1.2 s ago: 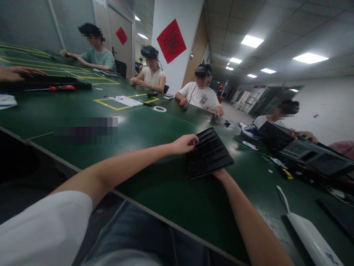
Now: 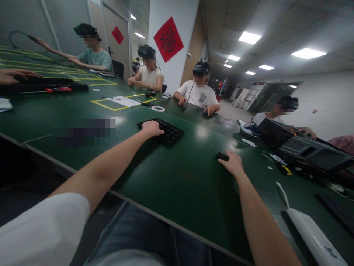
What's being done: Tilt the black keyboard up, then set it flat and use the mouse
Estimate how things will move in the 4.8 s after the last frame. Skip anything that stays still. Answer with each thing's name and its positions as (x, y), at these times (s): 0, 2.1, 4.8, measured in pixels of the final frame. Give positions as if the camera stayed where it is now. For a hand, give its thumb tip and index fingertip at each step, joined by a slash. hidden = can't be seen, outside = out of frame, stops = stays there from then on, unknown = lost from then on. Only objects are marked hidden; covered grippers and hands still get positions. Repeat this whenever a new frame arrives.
black keyboard: (161, 131) (205, 153) (205, 152)
left hand: (165, 133)/(157, 130) (190, 143)/(188, 144) (192, 152)/(194, 150)

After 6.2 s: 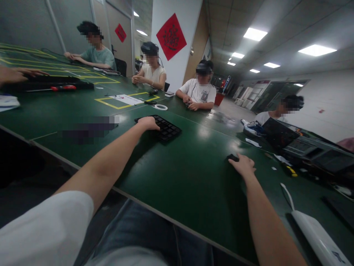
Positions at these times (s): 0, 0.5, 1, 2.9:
black keyboard: (159, 129) (203, 142) (211, 151) (208, 151)
small black mouse: (233, 158) (213, 155) hidden hidden
left hand: (161, 131)/(153, 125) (194, 145)/(190, 142) (201, 156)/(197, 149) (196, 149)/(194, 152)
right hand: (229, 159)/(235, 155) (207, 155)/(205, 150) (206, 156)/(202, 145) (204, 157)/(201, 145)

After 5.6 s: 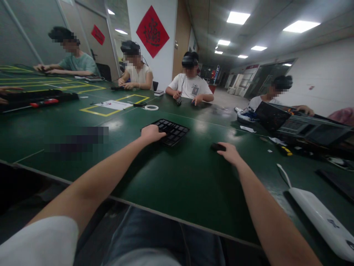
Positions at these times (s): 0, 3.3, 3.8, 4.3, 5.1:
black keyboard: (165, 132) (202, 147) (200, 144) (140, 127) (199, 147)
small black mouse: (218, 148) hidden hidden (234, 150) hidden
left hand: (166, 134)/(157, 135) (183, 139)/(185, 142) (190, 145)/(184, 140) (148, 129)/(138, 129) (191, 150)/(189, 143)
right hand: (218, 150)/(218, 143) (195, 152)/(191, 143) (203, 151)/(198, 143) (233, 150)/(239, 147) (194, 152)/(191, 144)

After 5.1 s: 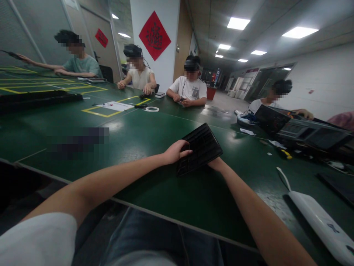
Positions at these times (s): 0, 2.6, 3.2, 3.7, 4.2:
black keyboard: (199, 149) (201, 148) (201, 148) (201, 148) (142, 130)
left hand: (191, 152)/(189, 145) (188, 148)/(185, 149) (183, 141)/(183, 141) (190, 153)/(187, 149) (145, 129)/(138, 127)

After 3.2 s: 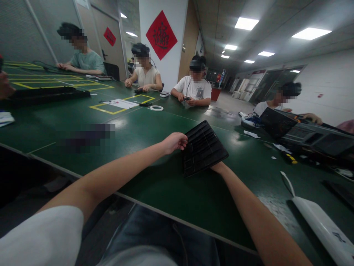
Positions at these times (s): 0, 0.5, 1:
black keyboard: (204, 149) (204, 149) (146, 128)
left hand: (186, 140)/(186, 141) (193, 153)/(190, 148) (150, 127)/(143, 125)
right hand: (199, 150)/(191, 142) (198, 155)/(194, 146) (227, 155)/(232, 146)

